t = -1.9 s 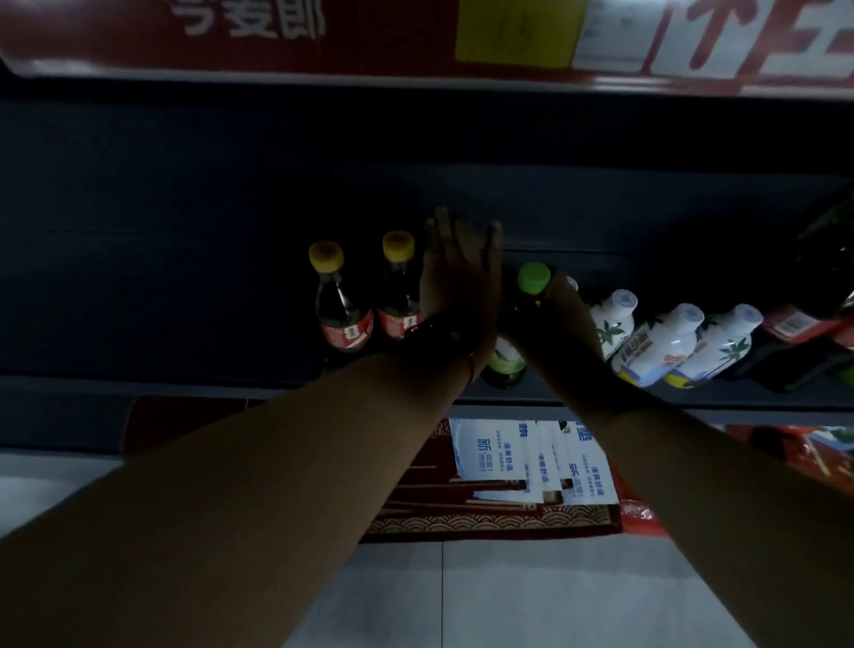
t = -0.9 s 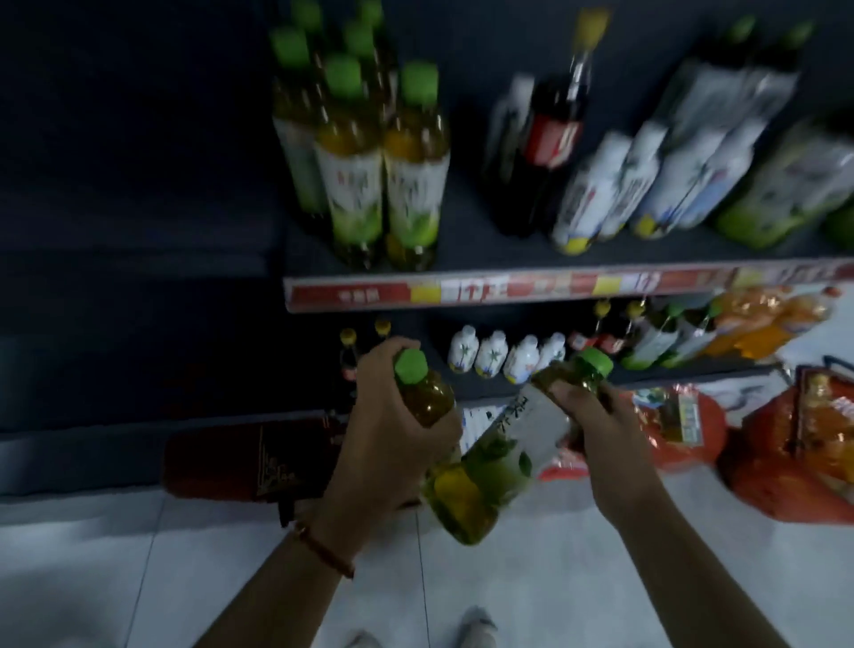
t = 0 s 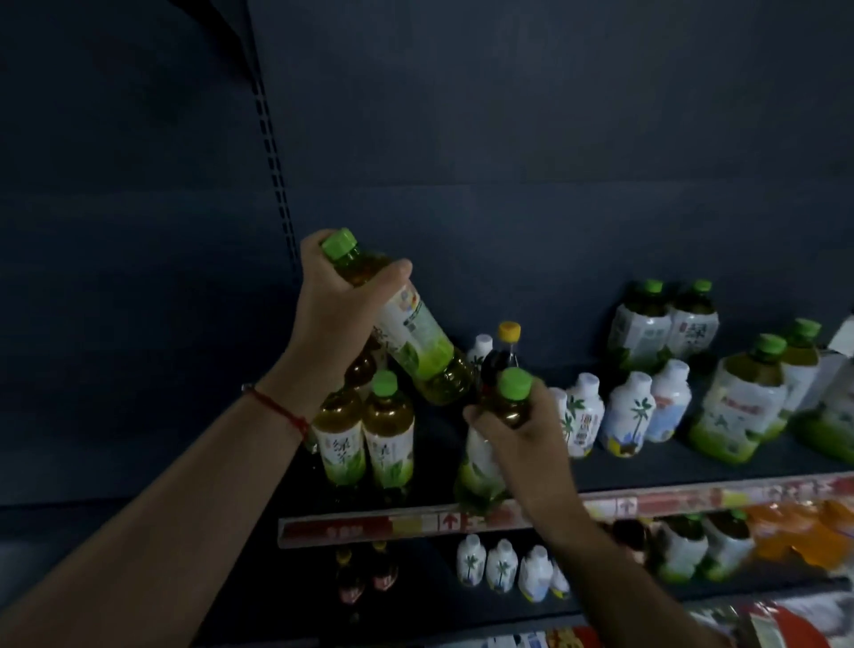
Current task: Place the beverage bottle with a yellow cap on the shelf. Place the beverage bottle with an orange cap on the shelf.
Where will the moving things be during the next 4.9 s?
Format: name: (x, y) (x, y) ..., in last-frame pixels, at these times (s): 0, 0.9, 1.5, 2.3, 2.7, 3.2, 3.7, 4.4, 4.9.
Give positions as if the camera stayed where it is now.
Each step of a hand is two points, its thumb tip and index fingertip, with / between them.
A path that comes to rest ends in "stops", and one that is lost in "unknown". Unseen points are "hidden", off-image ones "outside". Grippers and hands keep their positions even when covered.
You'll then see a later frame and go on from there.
small green tea bottle with green cap: (402, 321) (462, 370) hidden hidden hidden hidden (494, 397) stops
small green tea bottle with green cap: (491, 444) (440, 433) stops
cola bottle with yellow cap and red label: (500, 363) (500, 363) (500, 363) (501, 380) (502, 290) (413, 285) (410, 300) outside outside
white coconut drink bottle: (479, 353) (479, 353) (479, 353) (479, 353) (478, 354) (478, 355) (487, 297) outside outside
left hand: (406, 263)/(355, 237) (436, 369)/(440, 360) (451, 361)/(450, 364) (450, 397)/(466, 362) (532, 322)/(514, 276) (445, 264)/(426, 272) (438, 265)/(425, 278) outside/(420, 614) outside
right hand: (467, 407)/(489, 395) (418, 401)/(448, 378) (421, 409)/(447, 373) (482, 339)/(500, 348) (484, 191)/(487, 222) (453, 359)/(468, 357) (481, 291)/(490, 289) outside/(575, 603) outside

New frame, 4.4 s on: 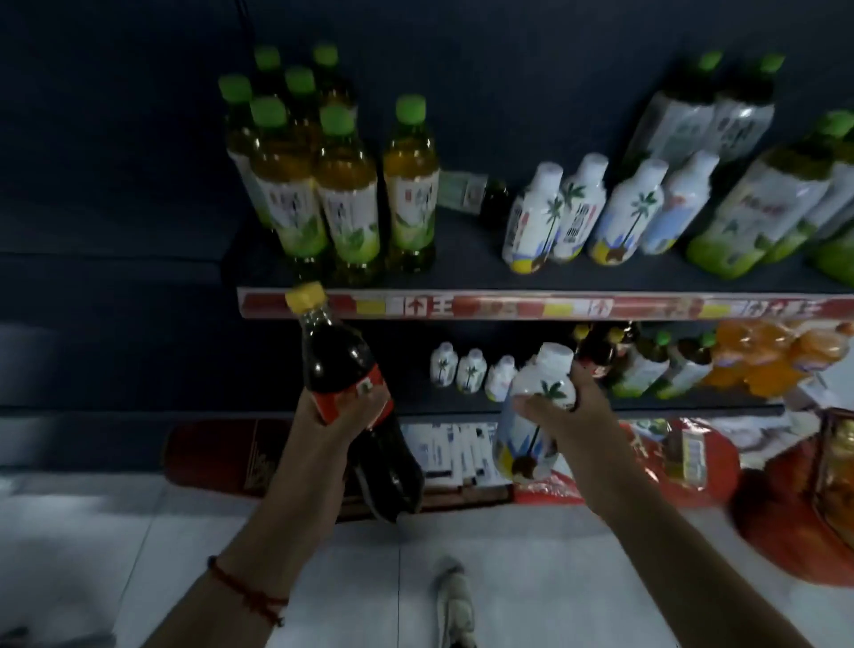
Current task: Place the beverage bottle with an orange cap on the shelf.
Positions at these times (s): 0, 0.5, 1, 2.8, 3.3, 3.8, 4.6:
cola bottle with yellow cap and red label: (355, 404) (364, 468) (405, 349) (406, 364) stops
white coconut drink bottle: (535, 414) (514, 477) (605, 366) hidden hidden hidden (594, 234)
white coconut drink bottle: (443, 365) (443, 365) (443, 365) (443, 365) (446, 360) (456, 408) (456, 337)
white coconut drink bottle: (471, 371) (471, 371) (471, 371) (468, 372) (480, 398) (499, 422) (650, 414)
left hand: (392, 399)/(368, 359) (379, 455)/(360, 432) (445, 330)/(405, 310) (428, 370)/(400, 356) (469, 371)/(435, 360) (473, 412)/(453, 396) (473, 292)/(456, 280)
right hand: (514, 398)/(525, 366) (505, 449)/(506, 437) (601, 333)/(612, 313) (459, 365)/(474, 337) (474, 388)/(483, 385) (509, 403)/(508, 401) (726, 323)/(663, 342)

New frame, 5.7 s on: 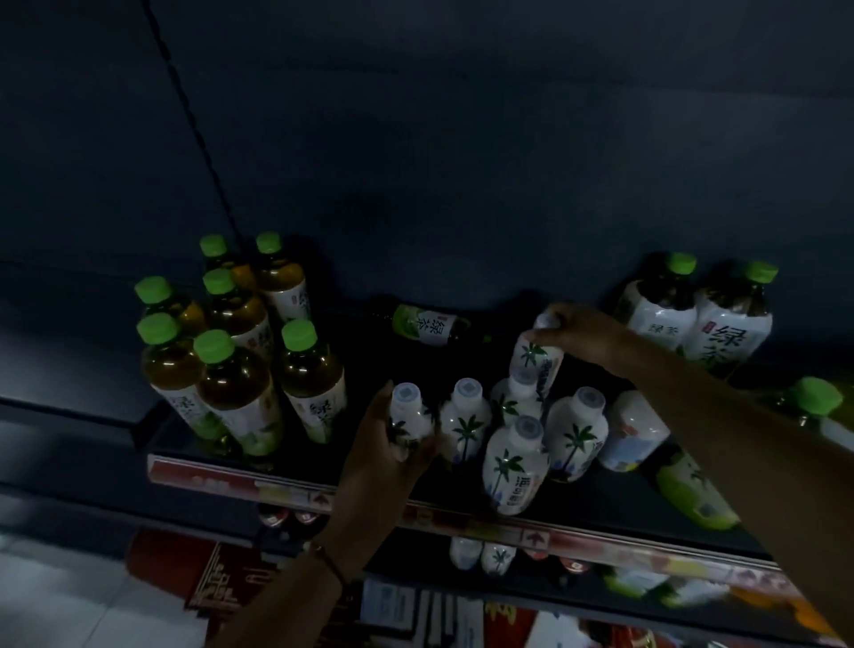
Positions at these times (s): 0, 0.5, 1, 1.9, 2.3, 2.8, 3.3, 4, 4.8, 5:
small green tea bottle with green cap: (435, 325) (435, 325) (415, 302) (352, 313) stops
white and blue coconut drink bottle: (466, 550) (466, 550) (466, 550) (466, 550) (466, 550) (467, 542) (448, 564) outside (460, 324) (469, 316)
white coconut drink bottle: (499, 557) (499, 557) (499, 557) (499, 557) (499, 557) (496, 552) (480, 569) outside (641, 526) (583, 495)
left hand: (443, 434)/(398, 380) (350, 372)/(349, 327) (335, 383)/(343, 340) (365, 518)/(387, 466) (488, 637)/(481, 591) (472, 565)/(461, 528) (465, 572)/(458, 555) outside/(381, 636) (498, 321)/(467, 268) (510, 317)/(479, 288)

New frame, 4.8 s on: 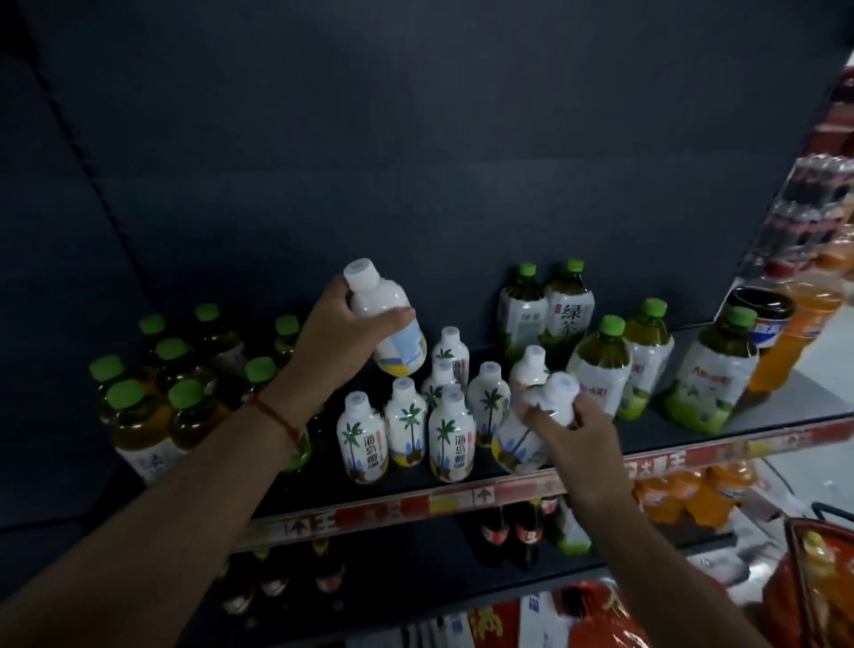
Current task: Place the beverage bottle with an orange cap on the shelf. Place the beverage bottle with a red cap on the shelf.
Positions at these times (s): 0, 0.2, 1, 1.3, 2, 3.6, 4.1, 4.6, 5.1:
white and blue coconut drink bottle: (386, 319) (390, 328) (390, 361) stops
white coconut drink bottle: (534, 425) (502, 432) (490, 419) stops
large green tea bottle with green cap: (576, 517) (576, 517) (576, 517) (576, 517) (576, 517) outside (614, 627) (671, 450) (652, 397)
large green tea bottle with green cap: (617, 511) (617, 511) (617, 511) (617, 511) (617, 511) outside outside outside (742, 383)
left hand: (410, 311)/(382, 285) (420, 320)/(393, 308) (410, 344)/(388, 319) (534, 489)/(537, 468) (620, 544)/(583, 504) outside outside/(611, 597) (719, 444)/(682, 416) (710, 396)/(671, 357)
right hand: (519, 405)/(531, 397) (483, 424)/(495, 403) (492, 433)/(500, 410) (544, 519)/(540, 506) (661, 552)/(660, 529) (690, 642)/(691, 615) outside outside (767, 390)/(739, 340)

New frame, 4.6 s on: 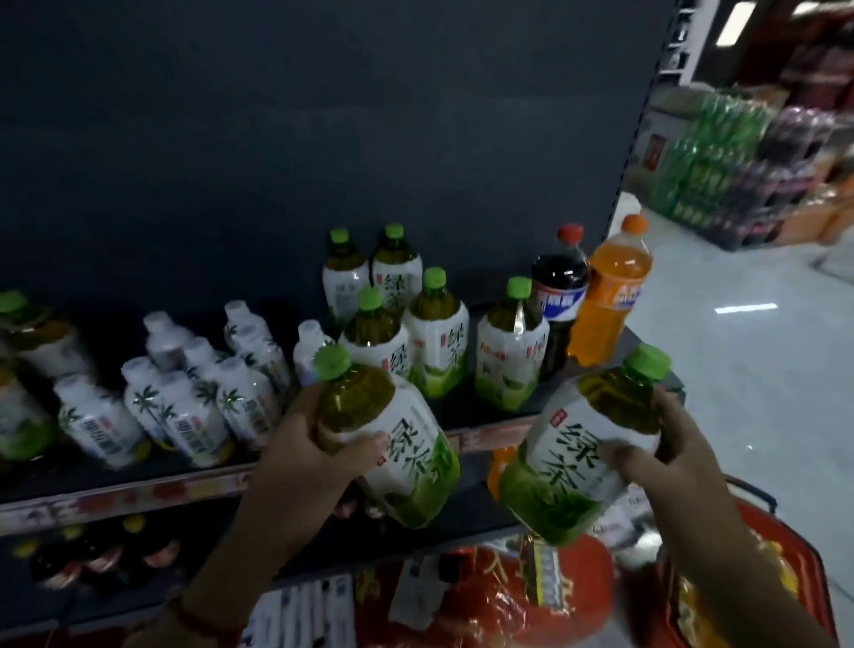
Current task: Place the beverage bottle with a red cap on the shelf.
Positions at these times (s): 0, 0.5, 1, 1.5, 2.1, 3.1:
large green tea bottle with green cap: (387, 438) (415, 376) (404, 355) (396, 340) stops
large green tea bottle with green cap: (584, 448) (496, 361) (471, 348) (470, 330) stops
cola bottle with red cap and blue label: (558, 297) (558, 297) (558, 297) (558, 297) (571, 287) (535, 452)
orange soda bottle with orange cap: (610, 291) (610, 291) (610, 291) (610, 291) (606, 296) (623, 482)
left hand: (388, 436)/(370, 404) (441, 379)/(416, 335) (432, 352)/(383, 307) (494, 322)/(462, 262) (602, 299)/(550, 247) (576, 472)/(523, 395)
right hand: (601, 443)/(616, 387) (496, 373)/(496, 316) (471, 363)/(487, 296) (520, 346)/(513, 310) (617, 272)/(656, 239) (623, 452)/(640, 407)

